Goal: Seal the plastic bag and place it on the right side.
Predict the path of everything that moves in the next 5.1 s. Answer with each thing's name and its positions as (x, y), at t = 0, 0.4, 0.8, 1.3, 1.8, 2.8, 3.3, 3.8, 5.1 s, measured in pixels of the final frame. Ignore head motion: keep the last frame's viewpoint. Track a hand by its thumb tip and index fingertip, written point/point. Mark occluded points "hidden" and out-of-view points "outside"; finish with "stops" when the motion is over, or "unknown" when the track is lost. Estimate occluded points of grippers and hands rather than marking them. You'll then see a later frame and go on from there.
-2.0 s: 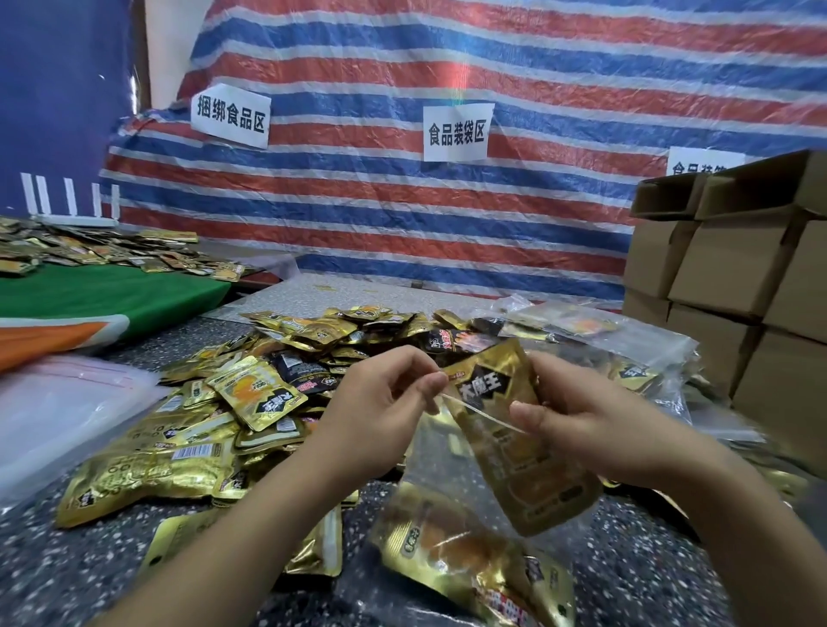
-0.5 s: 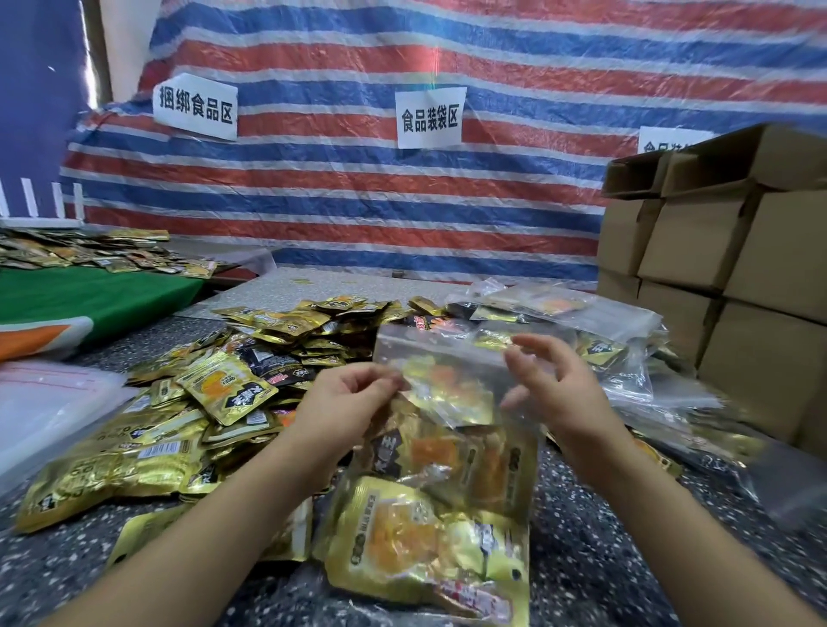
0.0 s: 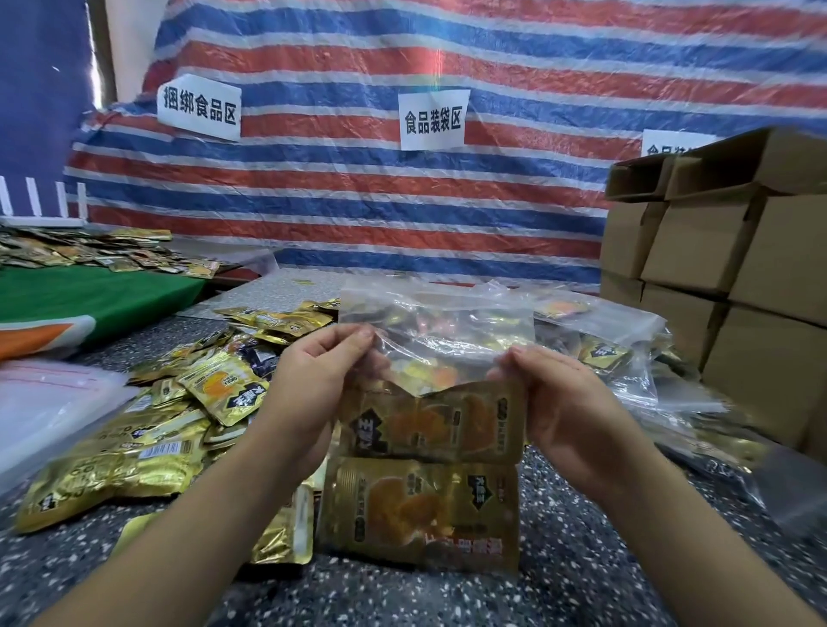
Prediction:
clear zip plastic bag: (429, 429) (443, 416) (443, 423) (445, 448) (447, 476) (432, 492) (432, 494) (432, 498) (434, 481)
golden snack packet: (433, 421) (445, 421) (443, 432) (455, 451) (440, 479) (430, 482) (431, 483) (432, 486) (428, 480)
golden snack packet with red label: (420, 513) (439, 505) (436, 508) (440, 554) (447, 567) (440, 556) (443, 557) (445, 560) (444, 564)
left hand: (368, 334)/(381, 337) (380, 325)/(400, 336) (377, 334)/(395, 344) (365, 323)/(394, 328) (375, 348)/(395, 366) (375, 360)/(381, 372) (373, 370)/(381, 383) (374, 369)/(380, 383) (370, 356)/(380, 364)
right hand: (509, 355)/(495, 367) (516, 342)/(502, 359) (513, 344)/(503, 376) (513, 342)/(506, 347) (499, 381)/(502, 367) (372, 372)/(385, 385) (372, 375)/(379, 384) (375, 373)/(381, 384) (475, 383)/(487, 396)

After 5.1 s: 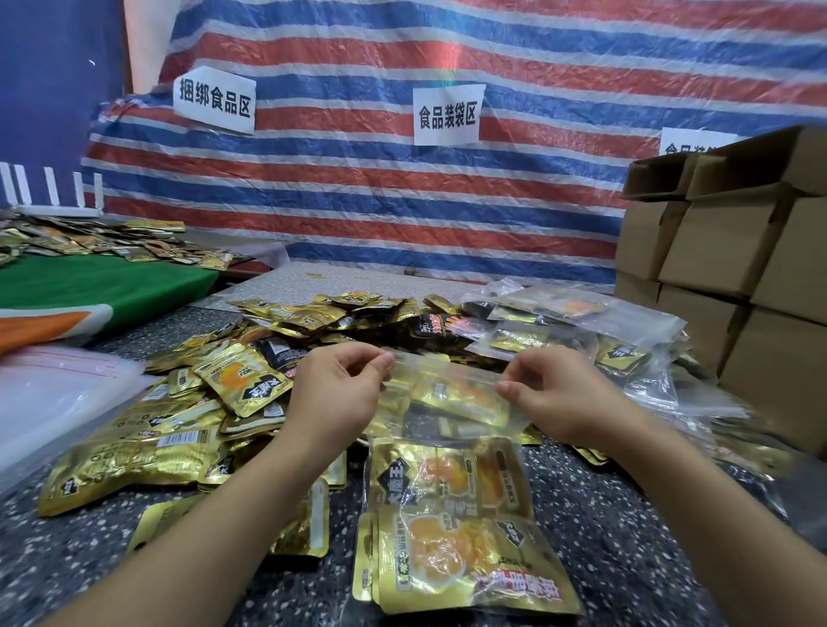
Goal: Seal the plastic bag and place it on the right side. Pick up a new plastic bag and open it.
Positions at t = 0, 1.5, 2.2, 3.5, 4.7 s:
clear zip plastic bag: (452, 478) (477, 423) (549, 296) (573, 300) (573, 300)
golden snack packet: (446, 477) (470, 398) (513, 290) (524, 294) (524, 294)
golden snack packet with red label: (463, 562) (463, 486) hidden (571, 297) (571, 297)
left hand: (388, 351)/(398, 360) (339, 320)/(358, 328) (360, 339)/(373, 343) (364, 309)/(361, 368) (59, 382)/(67, 409)
right hand: (492, 381)/(505, 395) (503, 401)/(490, 415) (547, 293)/(540, 298) (471, 389)/(463, 414) (467, 385)/(464, 426)

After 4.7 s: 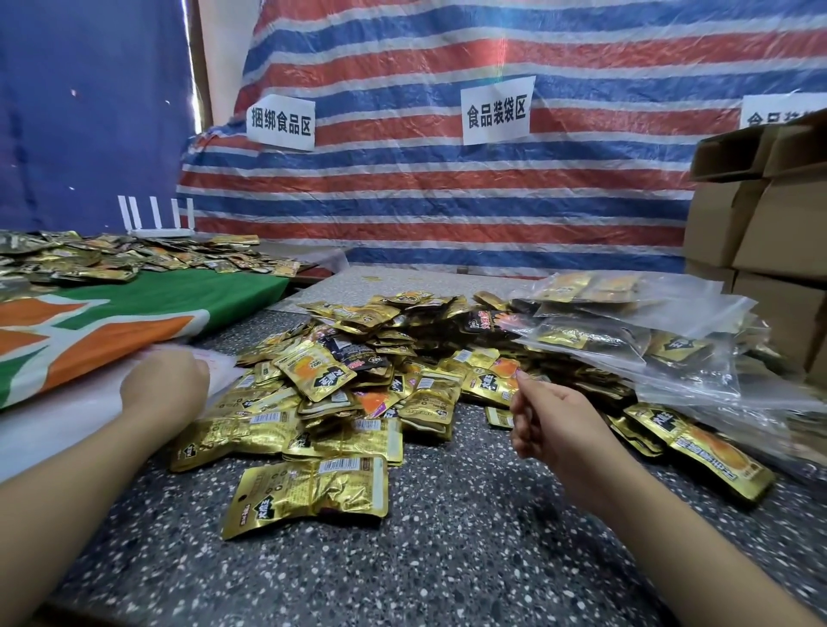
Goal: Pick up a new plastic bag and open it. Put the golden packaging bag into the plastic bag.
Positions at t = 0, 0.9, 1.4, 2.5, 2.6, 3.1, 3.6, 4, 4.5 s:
clear zip plastic bag: (129, 394) (517, 384) (516, 398) (530, 402) (528, 403) (538, 407) (535, 432) (548, 450) (545, 422)
left hand: (177, 371)/(183, 392) (510, 419)/(516, 410) (512, 388)/(506, 418) (497, 398)/(496, 421) (493, 389)/(497, 417) (506, 406)/(488, 425) (497, 416)/(516, 395) (493, 435)/(497, 456) (492, 351)/(469, 409)
right hand: (511, 374)/(508, 411) (533, 373)/(513, 413) (517, 380)/(508, 403) (494, 409)/(491, 426) (496, 401)/(494, 424) (520, 386)/(529, 414) (555, 366)/(586, 398) (573, 364)/(565, 375) (598, 353)/(587, 359)

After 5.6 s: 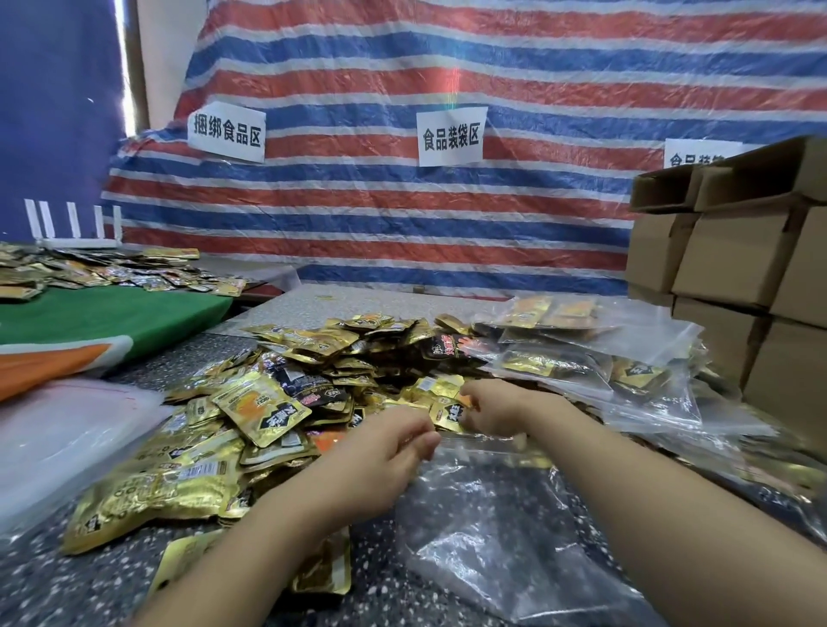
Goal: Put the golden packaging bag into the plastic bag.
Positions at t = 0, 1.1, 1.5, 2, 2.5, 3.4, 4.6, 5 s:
clear zip plastic bag: (504, 530) (514, 543) (502, 544) (505, 549) (493, 514) (474, 450) (478, 420) (479, 463)
golden snack packet: (459, 416) (535, 420) (526, 463) (526, 478) (488, 521) (477, 484) (481, 527) (474, 563)
left hand: (443, 433)/(436, 460) (462, 432)/(460, 455) (449, 423)/(457, 427) (452, 410)/(458, 441) (429, 384)/(443, 414) (430, 429)/(438, 440) (415, 354)/(427, 362) (418, 361)/(433, 396)
right hand: (458, 417)/(459, 398) (531, 403)/(518, 370) (509, 450)/(490, 411) (507, 461)/(484, 438) (499, 398)/(490, 420) (508, 410)/(498, 438) (545, 381)/(535, 417) unknown

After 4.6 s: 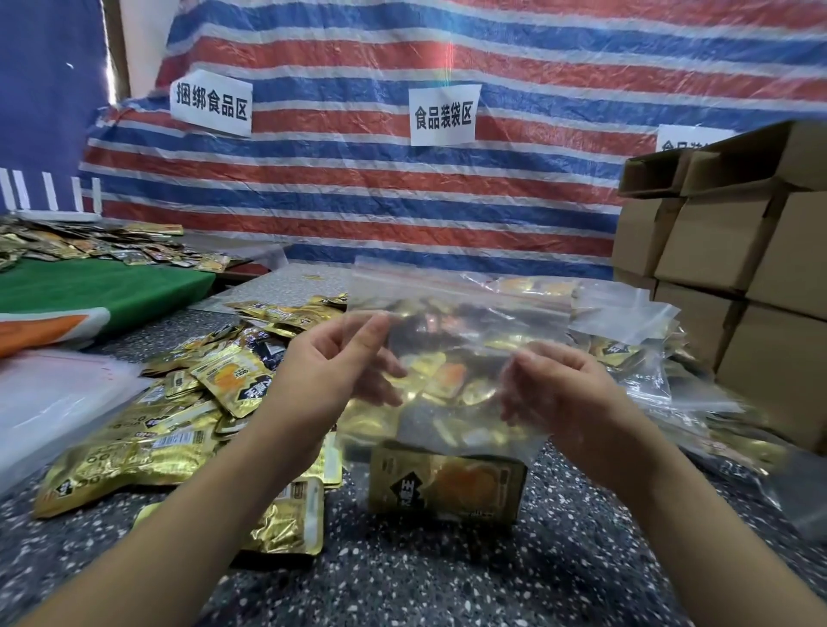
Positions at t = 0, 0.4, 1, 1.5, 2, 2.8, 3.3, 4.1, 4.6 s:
clear zip plastic bag: (450, 388) (448, 427) (410, 432) (437, 444) (434, 446) (431, 461) (430, 478) (435, 448) (437, 403)
golden snack packet: (446, 485) (439, 519) (409, 509) (418, 518) (421, 520) (419, 530) (417, 534) (422, 531) hidden
golden snack packet with barcode: (371, 420) (371, 420) (373, 416) (585, 296) (580, 288) (497, 361) (468, 416) (436, 467) (439, 462)
left hand: (387, 321)/(402, 331) (391, 329)/(406, 363) (368, 313)/(392, 352) (379, 322)/(401, 359) (400, 336)/(433, 369) (398, 339)/(429, 366) (418, 356)/(446, 401) (387, 328)/(411, 366) (348, 282)/(400, 317)

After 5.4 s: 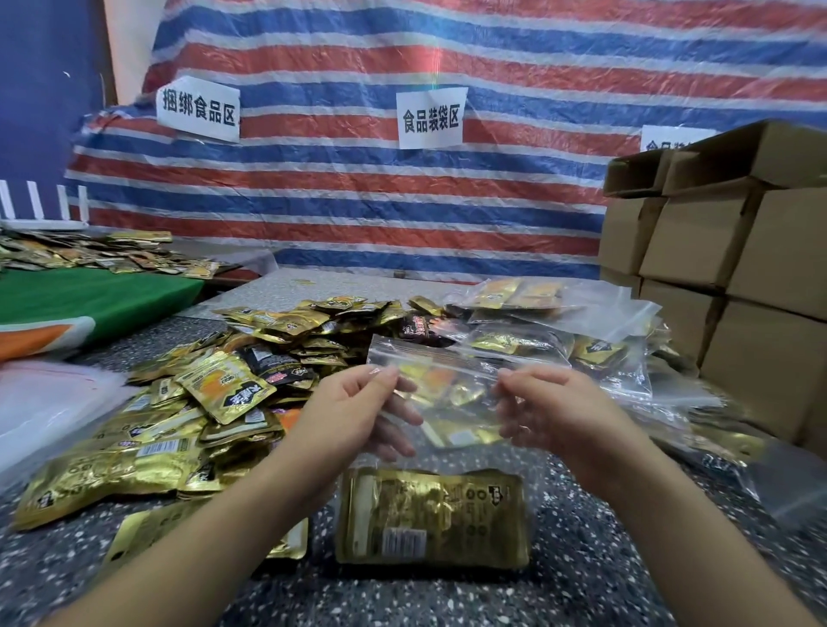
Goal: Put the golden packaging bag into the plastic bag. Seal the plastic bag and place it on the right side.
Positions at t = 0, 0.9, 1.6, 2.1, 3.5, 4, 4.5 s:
clear zip plastic bag: (437, 452) (428, 466) (429, 472) (430, 472) (431, 460) (436, 463) (435, 466)
left hand: (394, 369)/(412, 395) (379, 350)/(390, 393) (374, 353)/(383, 381) (378, 362)/(383, 382) (364, 349)/(374, 382) (364, 350)/(377, 380) (369, 354)/(385, 376)
right hand: (494, 375)/(490, 399) (431, 355)/(434, 334) (380, 361)/(386, 377) (383, 361)/(388, 376) (483, 386)/(496, 401) (514, 401)/(524, 419) (520, 401)/(513, 417)

